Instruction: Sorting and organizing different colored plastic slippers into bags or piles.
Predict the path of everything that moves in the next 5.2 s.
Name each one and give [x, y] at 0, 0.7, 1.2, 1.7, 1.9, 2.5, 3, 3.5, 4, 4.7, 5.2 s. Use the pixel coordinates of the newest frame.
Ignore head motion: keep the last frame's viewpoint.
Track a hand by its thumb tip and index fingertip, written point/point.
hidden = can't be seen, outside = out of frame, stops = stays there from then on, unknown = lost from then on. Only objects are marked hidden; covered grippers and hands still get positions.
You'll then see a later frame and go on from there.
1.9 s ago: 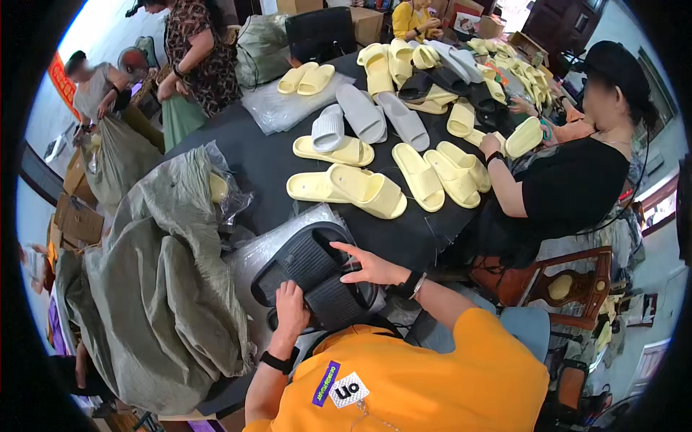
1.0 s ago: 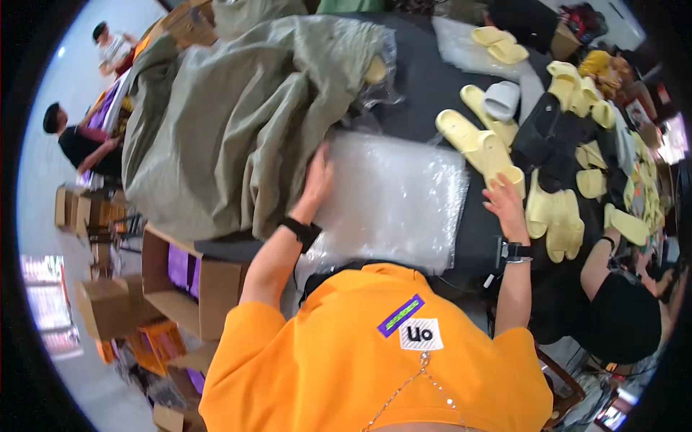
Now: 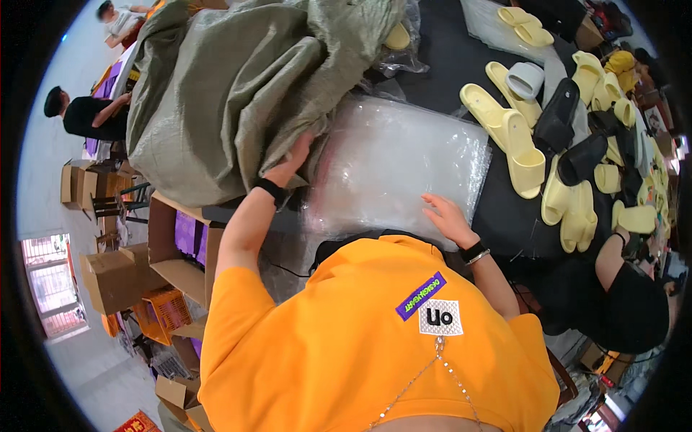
pair of light gray slippers: hidden [467, 190] [440, 171] [440, 167] [439, 168] [441, 169] [438, 167] [421, 177] [379, 155] [430, 163] [386, 134]
clear plastic bag: hidden [447, 196] [424, 170] [417, 168] [417, 169] [418, 170] [421, 168] [417, 171] [452, 182] [420, 179] [430, 173]
left hand: [309, 133]/[308, 120] [398, 162]/[404, 167] [365, 158]/[364, 151] [348, 164]/[342, 152] [356, 165]/[353, 163] [344, 168]/[340, 162] [386, 177]/[393, 165] [422, 186]/[422, 165] [352, 156]/[347, 153] [422, 162]/[419, 155] [359, 137]/[356, 134]
right hand: [429, 211]/[425, 197] [479, 168]/[450, 164] [493, 196]/[489, 191] [481, 184]/[482, 178] [486, 179]/[485, 175] [491, 177]/[487, 176] [481, 173]/[481, 170] [473, 184]/[469, 182] [509, 200]/[506, 201] [460, 193]/[459, 187] [468, 207]/[477, 191]

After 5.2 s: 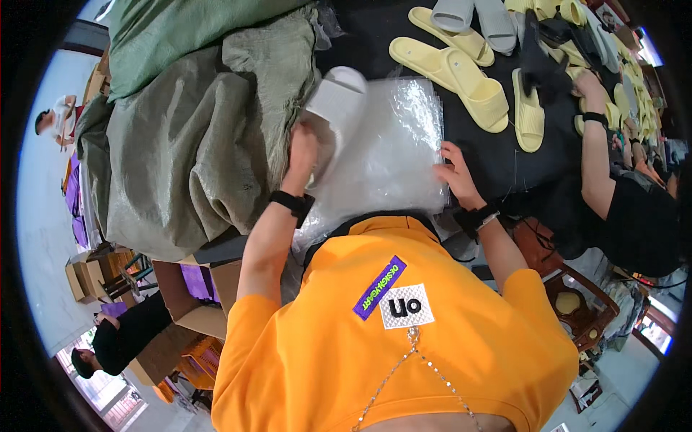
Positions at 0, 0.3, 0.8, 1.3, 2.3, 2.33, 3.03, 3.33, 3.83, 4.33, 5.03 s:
pair of light gray slippers: [330, 121] [363, 159] [344, 149] [369, 133] [416, 127] [422, 121] [522, 60] stops
gray-green woven sack: [195, 151] [195, 151] [195, 151] [195, 151] [195, 151] [195, 151] [195, 151] [154, 172] [138, 184] [138, 195] [126, 208]
left hand: [308, 132]/[305, 129] [352, 170]/[352, 162] [327, 159]/[325, 151] [359, 142]/[359, 134] [385, 133]/[391, 110] [383, 131]/[387, 108] [323, 174]/[316, 152] [228, 154]/[222, 135] [221, 157]/[222, 151] [199, 245]/[201, 224] [164, 251]/[172, 228]
right hand: [437, 165]/[443, 145] [440, 171]/[435, 162] [412, 165]/[409, 146] [417, 199]/[412, 197] [464, 148]/[465, 124] [474, 143]/[476, 119] [408, 194]/[406, 158] [408, 195]/[407, 158] [409, 192]/[408, 155] [407, 190]/[407, 154] [386, 161]/[387, 143]

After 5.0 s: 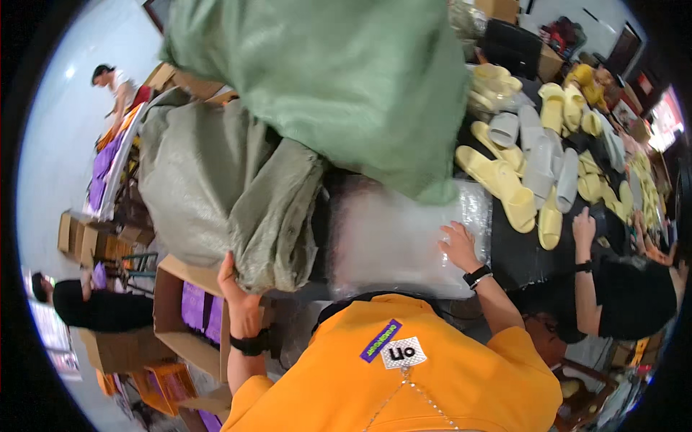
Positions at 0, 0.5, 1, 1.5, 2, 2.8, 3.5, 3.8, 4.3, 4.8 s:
gray-green woven sack: [225, 189] [200, 202] [215, 188] [214, 187] [201, 186] [177, 187] [225, 195] [228, 186] [231, 193] [237, 200]
left hand: [227, 251]/[245, 235] [227, 284]/[243, 252] [209, 267]/[204, 254] [299, 207]/[268, 172] [188, 153]/[189, 135] [107, 212]/[118, 184] [244, 177]/[230, 135] [195, 174]/[194, 164] [160, 166]/[165, 158] [149, 166]/[162, 157]
right hand: [437, 244]/[440, 230] [331, 193]/[309, 165] [312, 167]/[301, 163] [317, 167]/[312, 161] [238, 108]/[233, 92] [270, 228]/[249, 215] [290, 291]/[301, 285] [297, 284]/[294, 280] [365, 225]/[360, 215] [383, 259]/[388, 233]

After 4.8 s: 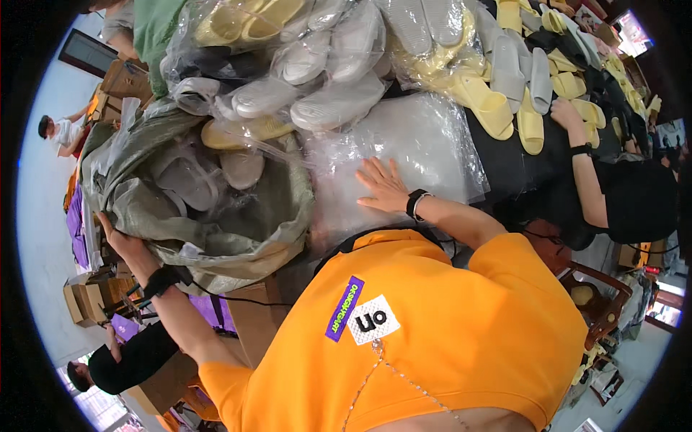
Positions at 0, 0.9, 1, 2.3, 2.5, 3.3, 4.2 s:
gray-green woven sack: [195, 200] [176, 206] stops
bagged pair of pale beige slippers: hidden [257, 156] [257, 156] [281, 126] [281, 124] [284, 120] [277, 131]
pair of off-white ribbed slippers: hidden [397, 136] [397, 136] [397, 136] [397, 136] [397, 136] [411, 71]
clear plastic bag: hidden [398, 141] [398, 141] [398, 141] [398, 141] [398, 141] [411, 71]
left hand: [101, 217]/[109, 199] [157, 220]/[128, 215] [162, 219]/[131, 212] [294, 122]/[266, 70] [294, 120]/[279, 65] [269, 122]/[250, 69] [279, 125]/[272, 76]
right hand: [362, 202]/[359, 173] [353, 205]/[338, 180] [354, 205]/[339, 180] [355, 200]/[351, 184] [363, 191]/[350, 180] [395, 209]/[385, 187] [418, 73]/[461, 49]

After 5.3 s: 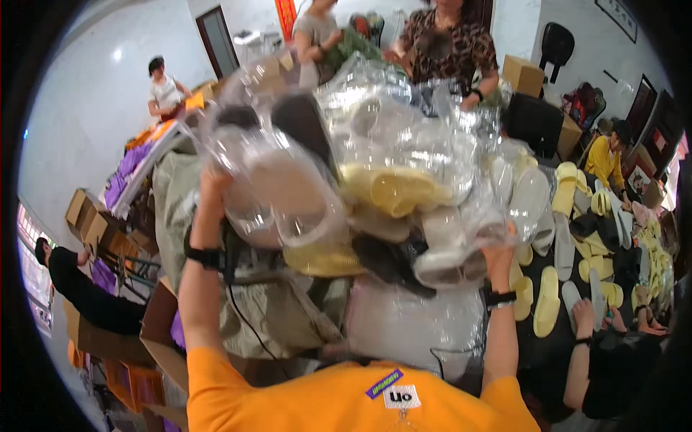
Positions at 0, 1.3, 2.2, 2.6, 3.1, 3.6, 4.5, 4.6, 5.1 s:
bagged pair of pale beige slippers: [270, 189] [279, 179] [305, 211] stops
pair of off-white ribbed slippers: [460, 246] [428, 237] [506, 263] [509, 285] [483, 296] [468, 311] [474, 327] [479, 325] [470, 335]
clear plastic bag: [460, 243] [430, 233] [509, 263] [516, 281] [492, 293] [469, 310] [481, 317] [485, 319] [465, 326]
bagged pair of black slippers: [391, 262] [391, 262] [398, 268] [410, 257] [405, 245] [429, 311] stops
left hand: [232, 172]/[228, 155] [245, 181]/[220, 161] [376, 267]/[392, 259] [367, 240]/[371, 223] [362, 237]/[365, 204] [408, 277]/[419, 246] [518, 284]/[512, 274] [531, 281]/[526, 274] [465, 315]/[467, 307]
right hand: [480, 237]/[501, 219] [445, 220]/[468, 194] [557, 260]/[561, 250] [563, 292]/[559, 284] [543, 297]/[538, 287] [494, 298]/[497, 277] [513, 347]/[501, 346] [501, 354]/[485, 353] [502, 352]/[501, 345]

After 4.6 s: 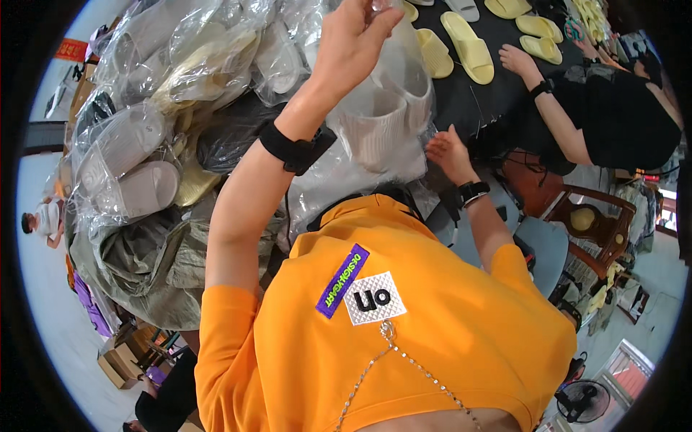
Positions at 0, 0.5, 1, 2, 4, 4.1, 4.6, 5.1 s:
pair of off-white ribbed slippers: [381, 108] [395, 125] [392, 128] [411, 131] [347, 131] [340, 136] [285, 167] [183, 198]
clear plastic bag: [378, 95] [382, 119] [375, 131] [385, 142] [337, 135] [343, 135] [343, 138] [346, 141]
bagged pair of black slippers: [238, 135] [238, 135] [238, 135] [181, 150] [74, 164] stops
left hand: [399, 13]/[386, 11] [344, 108]/[344, 97] [335, 195]/[328, 179] [190, 139]/[178, 135] [332, 146]/[332, 124] [350, 136]/[348, 119] [282, 177]/[276, 166] [172, 198]/[172, 184]
right hand: [453, 126]/[434, 134] [452, 124]/[446, 117] [450, 122]/[448, 115] [461, 120]/[455, 111] [401, 105]/[396, 110] [394, 109]/[390, 113] [409, 102]/[409, 105] [421, 100]/[424, 101]

